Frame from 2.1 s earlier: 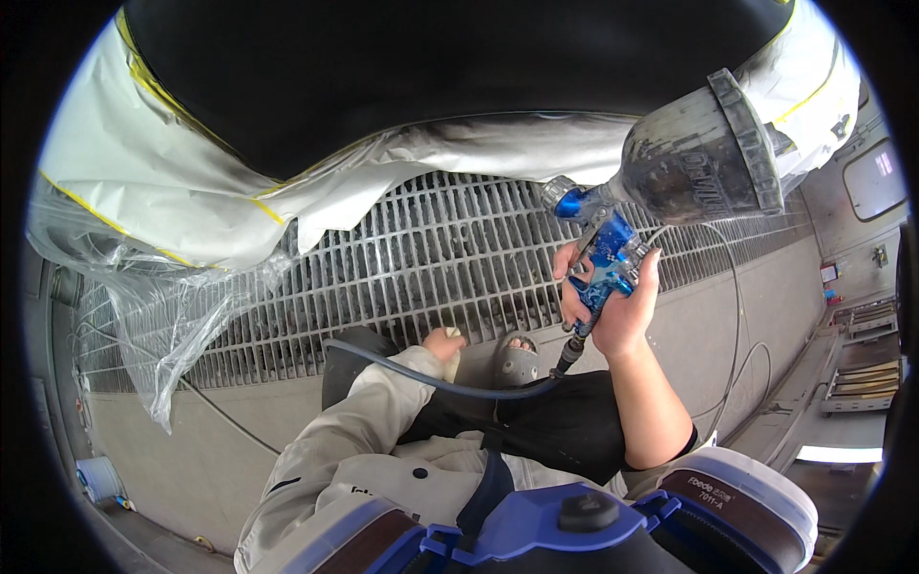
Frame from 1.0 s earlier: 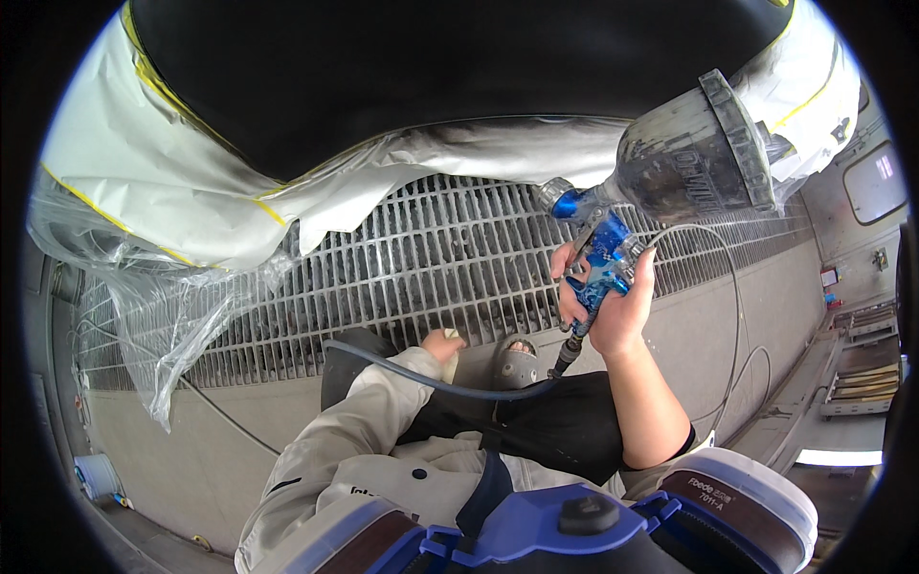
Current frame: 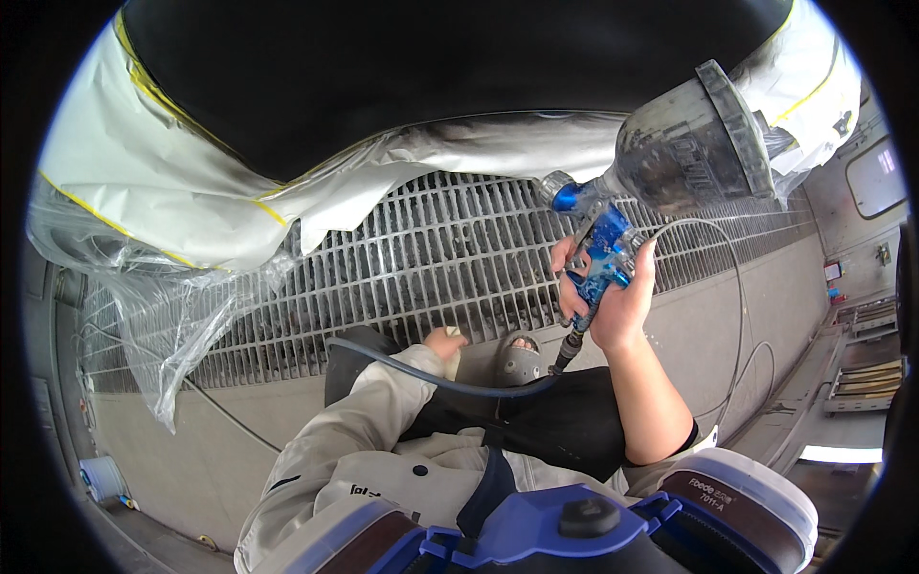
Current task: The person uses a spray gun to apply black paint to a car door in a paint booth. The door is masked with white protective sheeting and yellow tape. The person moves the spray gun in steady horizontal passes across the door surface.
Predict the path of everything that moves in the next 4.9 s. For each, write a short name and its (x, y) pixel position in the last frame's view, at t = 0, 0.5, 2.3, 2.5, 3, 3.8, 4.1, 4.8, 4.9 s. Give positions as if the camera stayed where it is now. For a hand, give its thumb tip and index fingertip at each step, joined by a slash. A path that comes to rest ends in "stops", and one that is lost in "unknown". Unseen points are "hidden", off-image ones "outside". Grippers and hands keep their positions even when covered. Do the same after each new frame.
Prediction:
right hand: (662, 237)/(566, 257) (660, 236)/(564, 252) (657, 239)/(562, 260) (657, 239)/(563, 259) (657, 243)/(561, 263) (656, 240)/(570, 270) (656, 240)/(575, 273) (658, 242)/(562, 259) (658, 243)/(563, 259)

